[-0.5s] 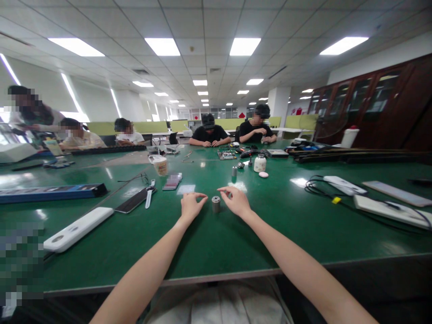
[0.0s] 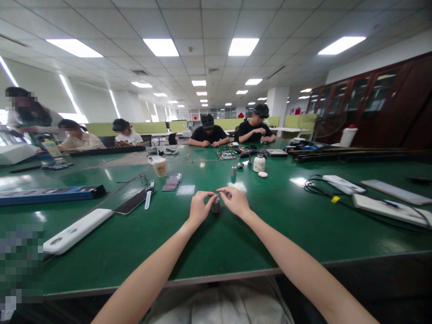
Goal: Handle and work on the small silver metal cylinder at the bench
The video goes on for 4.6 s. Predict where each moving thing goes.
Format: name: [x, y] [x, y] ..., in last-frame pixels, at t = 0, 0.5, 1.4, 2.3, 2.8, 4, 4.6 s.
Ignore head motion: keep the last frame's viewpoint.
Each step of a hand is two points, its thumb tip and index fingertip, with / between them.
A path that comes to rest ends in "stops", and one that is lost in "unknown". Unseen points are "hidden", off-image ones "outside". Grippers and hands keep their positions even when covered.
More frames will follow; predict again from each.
left hand: [216, 196]/[216, 196] [218, 203]/[218, 197] [220, 206]/[219, 199] [219, 206]/[219, 199] [219, 207]/[218, 200] [217, 198]/[218, 197] [212, 193]/[212, 192]

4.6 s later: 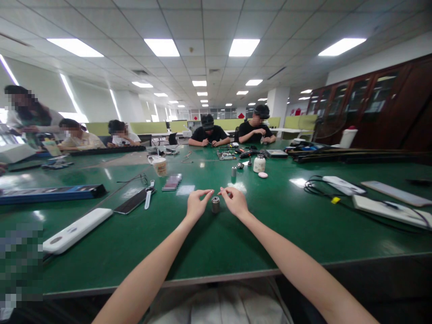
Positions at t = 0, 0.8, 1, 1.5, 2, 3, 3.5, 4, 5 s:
left hand: [212, 193]/[212, 193] [202, 200]/[198, 201] [202, 198]/[198, 199] [216, 195]/[217, 195] [217, 197]/[218, 196] [220, 204]/[219, 198] stops
right hand: [221, 188]/[219, 196] [221, 190]/[219, 197] [221, 190]/[219, 197] [220, 190]/[220, 198] [222, 190]/[221, 197] [218, 196]/[216, 198] [217, 198]/[216, 197] [220, 193]/[219, 193] [216, 196]/[215, 196]

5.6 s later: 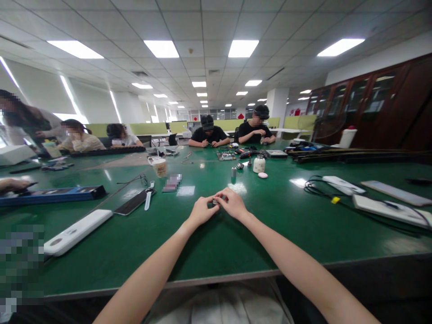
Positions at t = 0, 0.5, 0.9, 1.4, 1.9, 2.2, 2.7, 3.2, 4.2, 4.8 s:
left hand: [218, 206]/[220, 199] [217, 206]/[217, 199] [213, 206]/[216, 196] [214, 197]/[214, 199] [211, 194]/[211, 195] [205, 200]/[204, 200] [205, 198]/[203, 199] [214, 197]/[214, 197] [213, 197]/[215, 197] [211, 199]/[213, 192]

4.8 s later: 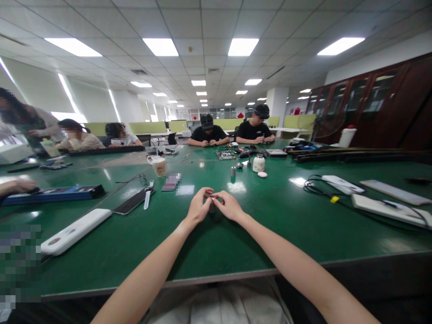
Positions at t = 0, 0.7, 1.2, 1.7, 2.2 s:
left hand: [210, 198]/[213, 192] [215, 207]/[215, 192] [215, 207]/[216, 193] stops
right hand: [213, 200]/[210, 197] [224, 196]/[223, 196] [223, 197]/[224, 197] [214, 198]/[212, 197] [215, 196]/[215, 199]

